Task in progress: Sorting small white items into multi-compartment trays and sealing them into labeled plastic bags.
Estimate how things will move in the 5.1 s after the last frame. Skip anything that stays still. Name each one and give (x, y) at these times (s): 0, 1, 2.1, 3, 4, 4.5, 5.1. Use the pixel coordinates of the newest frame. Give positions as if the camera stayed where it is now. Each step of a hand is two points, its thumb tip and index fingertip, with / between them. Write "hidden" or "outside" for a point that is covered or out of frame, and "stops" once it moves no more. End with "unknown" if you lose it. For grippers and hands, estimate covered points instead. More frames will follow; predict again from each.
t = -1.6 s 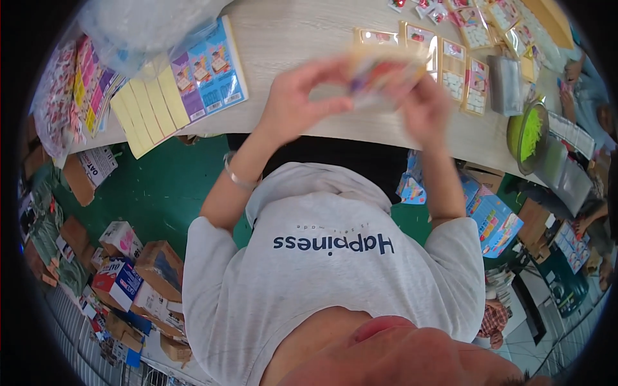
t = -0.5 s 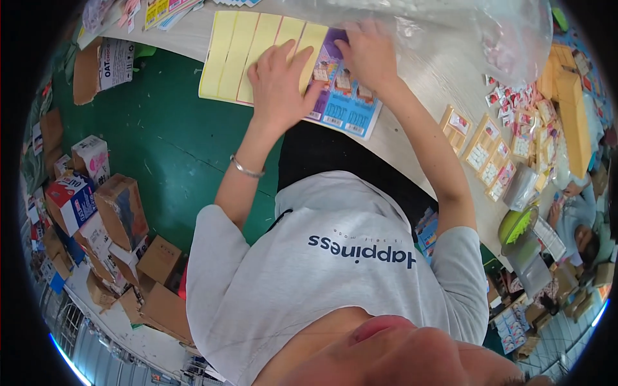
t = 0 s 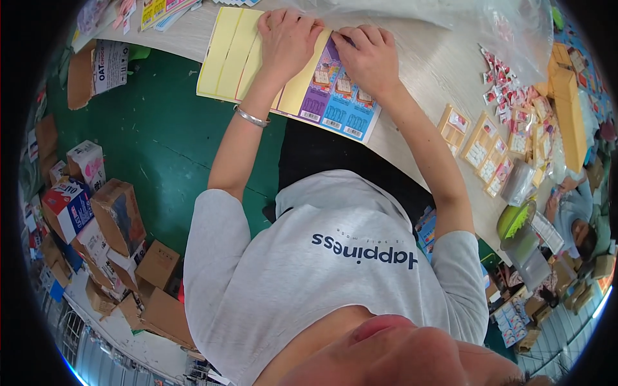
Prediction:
bagged yellow candy tray: (453, 129) (453, 129) (395, 162) (432, 186) (446, 205) (556, 167) hidden
bagged yellow candy tray: (480, 141) (480, 141) (480, 141) (480, 141) (480, 141) (479, 144) (441, 154)
purple label strip: (322, 77) (469, 152) (409, 161) (447, 190) (456, 209) hidden hidden
yellow label backing sheet: (288, 71) (303, 48) (303, 48) (303, 48) (303, 48) (303, 48) (305, 54)
left hand: (320, 28)/(317, 22) (447, 144)/(435, 137) (386, 163)/(377, 162) (412, 182)/(424, 165) (441, 206)/(453, 200) (472, 164)/(492, 133) (343, 28)/(341, 12)
right hand: (342, 45)/(334, 33) (473, 150)/(482, 150) (418, 162)/(431, 154) (445, 195)/(445, 172) (442, 209)/(452, 203) (563, 154)/(568, 157) (388, 52)/(383, 40)

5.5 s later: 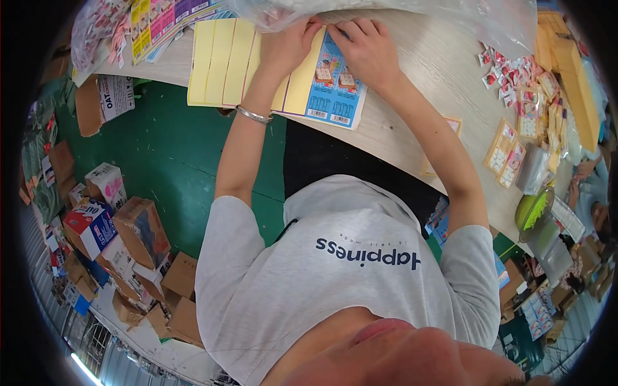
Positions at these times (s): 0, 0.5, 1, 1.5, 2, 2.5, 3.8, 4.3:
bagged yellow candy tray: (442, 145) (442, 145) (442, 145) (425, 161) (408, 170) (446, 188) (535, 157) (571, 135)
bagged yellow candy tray: (500, 147) (500, 147) (500, 147) (500, 147) (500, 147) (500, 147) (500, 147) (473, 147)
blue label strip: (325, 73) (462, 224) (445, 143) (423, 155) (405, 168) (434, 179) (527, 146) hidden
yellow label backing sheet: (275, 69) (298, 57) stops
left hand: (318, 24)/(313, 20) (348, 46)/(337, 30) (432, 144)/(419, 139) (412, 157)/(395, 151) (391, 176)/(387, 170) (423, 181)/(433, 168) (521, 155)/(530, 141) (471, 173)/(488, 136)
right hand: (346, 42)/(332, 26) (446, 227)/(452, 224) (465, 147)/(473, 147) (437, 157)/(453, 156) (430, 170)/(441, 167) (454, 192)/(453, 173) (533, 159)/(533, 148) (565, 124)/(573, 124)

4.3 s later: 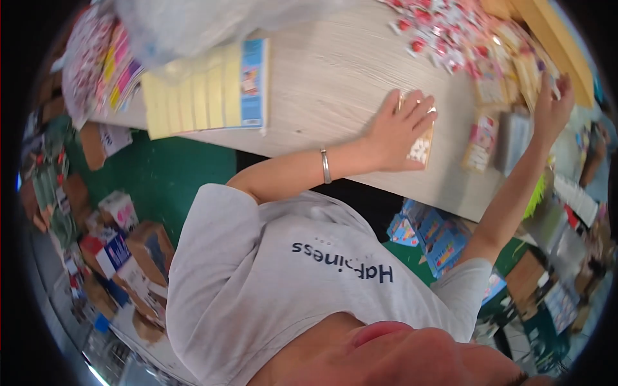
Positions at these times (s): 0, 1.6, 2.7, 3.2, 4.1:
bagged yellow candy tray: (415, 130) (391, 143) (391, 143) (380, 146) (340, 187)
blue label strip: (252, 83) (254, 90) (399, 136) (386, 140) (335, 182)
yellow label backing sheet: (205, 91) (208, 100) (217, 92) stops
left hand: (423, 162)/(434, 114) (251, 46)/(252, 45) (380, 140)/(361, 144) (370, 145)/(341, 149) (321, 185)/(336, 161)
right hand: (541, 73)/(554, 70) (273, 57)/(262, 48) (422, 135)/(435, 134) (402, 141)/(420, 141) (347, 170)/(345, 153)

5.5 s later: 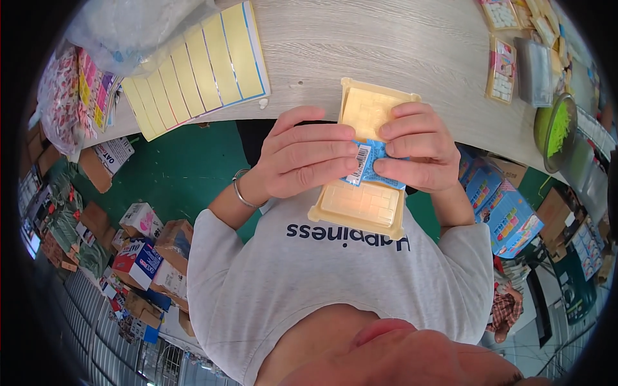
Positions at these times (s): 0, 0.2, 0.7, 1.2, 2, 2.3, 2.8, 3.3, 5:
bagged yellow candy tray: (367, 159) (368, 158) (366, 152) (368, 103) (561, 38) hidden hidden hidden hidden
blue label strip: (370, 163) (369, 156) (362, 147) (397, 103) hidden hidden hidden hidden hidden
bagged candy tray with pink label: (500, 14) (500, 14) (500, 14) (500, 14) (500, 14) (500, 14) outside outside (507, 2)
left hand: (345, 167)/(356, 164) (348, 165)/(360, 159) (348, 164)/(356, 162) (374, 113)/(378, 97) (374, 37)/outside (284, 46)/(271, 17) (462, 2)/outside outside outside
right hand: (375, 171)/(376, 167) (370, 168)/(374, 158) (362, 169)/(368, 156) (390, 113)/(392, 98) unknown

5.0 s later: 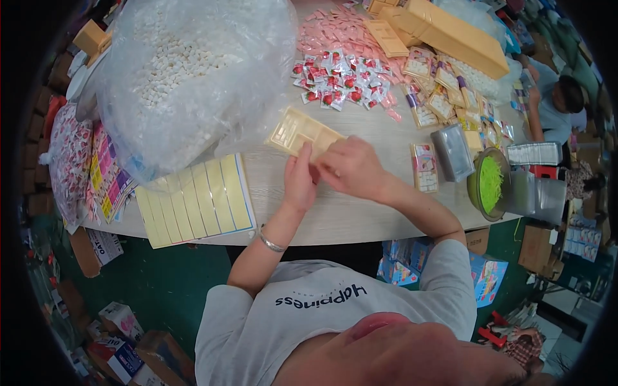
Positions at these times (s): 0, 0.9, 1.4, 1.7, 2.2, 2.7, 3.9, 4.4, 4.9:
yellow compartment tray: (304, 135) (296, 157) (291, 163) (291, 163) (291, 163) (291, 163) (296, 164) (323, 171) (309, 154)
yellow compartment tray: hidden (352, 76) (332, 167) (324, 150) (339, 149) (339, 149) (336, 145) (362, 155) (346, 158)
yellow compartment tray: hidden (352, 76) (330, 169) (317, 193) (297, 199) (304, 205) (380, 143) (390, 177) (389, 174)
yellow compartment tray: hidden (351, 76) (327, 170) (314, 194) (296, 199) (301, 205) (266, 145) (270, 168) (269, 153)
left hand: (309, 151)/(315, 143) (318, 161)/(296, 136) (311, 165)/(311, 145) (304, 174)/(309, 150) (286, 176)/(300, 154) (292, 188)/(294, 158) (300, 182)/(293, 145) (293, 185)/(296, 156) (315, 184)/(315, 145)
right hand: (326, 154)/(327, 153) (373, 102)/(376, 102) (353, 178)/(349, 185) (326, 185)/(328, 188) (323, 193)/(325, 188) (311, 211)/(308, 215) (342, 159)/(344, 130) (316, 201)/(317, 167) (347, 186)/(346, 156)

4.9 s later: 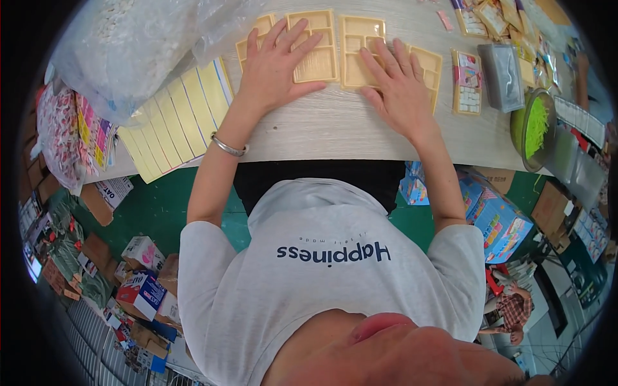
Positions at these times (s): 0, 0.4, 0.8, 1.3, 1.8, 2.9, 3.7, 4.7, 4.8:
yellow compartment tray: (312, 46) (308, 48) (300, 44) (315, 62) (304, 52) (311, 49) stops
yellow compartment tray: (363, 51) (363, 56) (363, 56) (359, 39) (352, 40) (345, 36) stops
yellow compartment tray: (422, 79) (417, 75) (403, 58) (409, 45) (402, 48) (402, 56) stops
yellow compartment tray: (257, 50) (253, 57) (253, 57) (257, 55) (261, 69) (252, 63) stops
handful of white candies: hidden hidden hidden hidden hidden hidden (295, 62) (314, 66) (317, 64)
left hand: (322, 83)/(320, 36) (355, 92)/(355, 34) (352, 66)/(347, 30) (314, 78)/(307, 40) (316, 75)/(303, 35) unknown
right hand: (364, 87)/(364, 49) (403, 95)/(422, 62) (383, 75)/(398, 41) (359, 71)/(369, 33) (364, 76)/(381, 32) unknown

